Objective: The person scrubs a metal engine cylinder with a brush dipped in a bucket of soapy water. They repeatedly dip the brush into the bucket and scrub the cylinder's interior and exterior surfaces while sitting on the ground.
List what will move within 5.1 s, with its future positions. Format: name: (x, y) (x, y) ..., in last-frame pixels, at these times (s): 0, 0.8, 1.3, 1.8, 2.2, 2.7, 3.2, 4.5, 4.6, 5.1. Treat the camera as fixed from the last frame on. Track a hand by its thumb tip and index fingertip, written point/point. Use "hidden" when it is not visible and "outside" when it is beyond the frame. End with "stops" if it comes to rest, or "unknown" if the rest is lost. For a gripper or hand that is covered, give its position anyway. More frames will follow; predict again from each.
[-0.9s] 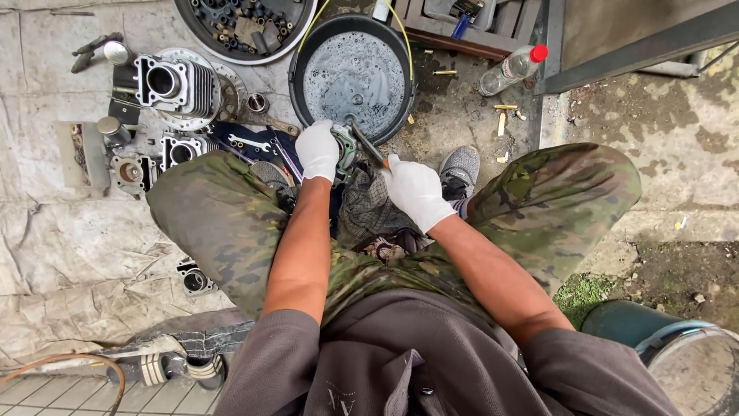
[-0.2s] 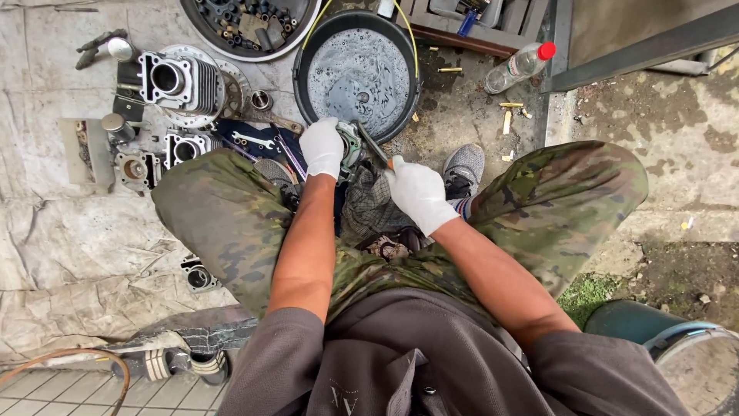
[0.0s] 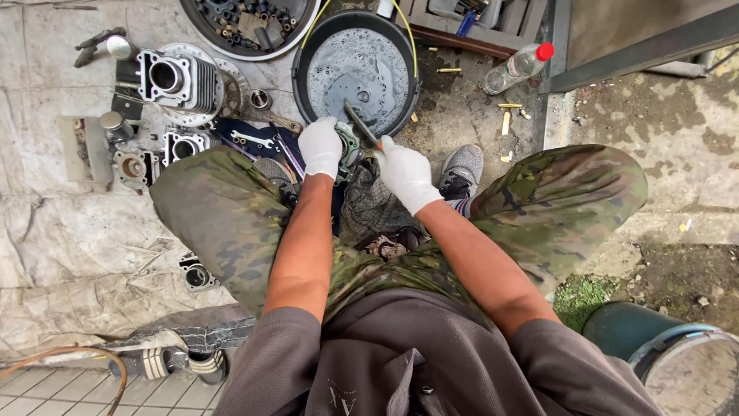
wire brush with orange handle: (364, 128) (380, 108) (374, 140) (372, 140) (375, 147) (366, 123) (378, 135) (383, 128) (383, 125) (386, 104)
left hand: (329, 127)/(338, 125) (332, 124)/(342, 126) (332, 126)/(341, 126) (333, 124)/(340, 127) (329, 126)/(339, 126) (334, 124)/(341, 126) (334, 126)/(342, 126) (336, 130)/(306, 116) (328, 137)/(321, 132) (336, 118)/(343, 112)
right hand: (377, 156)/(381, 147) (383, 126)/(391, 123) (387, 166)/(393, 150) (383, 166)/(390, 158) (390, 177)/(397, 164) (379, 150)/(386, 135) (388, 156)/(391, 152) (396, 152)/(400, 141) (395, 151)/(400, 139) (393, 126)/(399, 118)

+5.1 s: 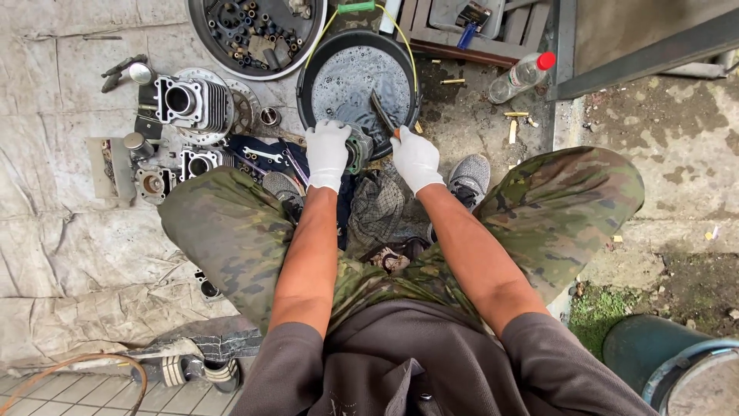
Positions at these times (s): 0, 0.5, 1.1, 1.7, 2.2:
wire brush with orange handle: (386, 117) (384, 130) (382, 158) (411, 114) (429, 156)
finned engine cylinder with green gasket: (352, 148) (349, 149) (350, 154) (351, 156) (344, 167)
left hand: (337, 132)/(344, 126) (329, 136)/(329, 113) (335, 140)/(345, 137) (330, 148)/(336, 136) (325, 163)/(324, 154)
right hand: (392, 138)/(399, 130) (391, 158)/(396, 149) (388, 181)/(397, 173) (410, 145)/(416, 135) (433, 165)/(434, 169)

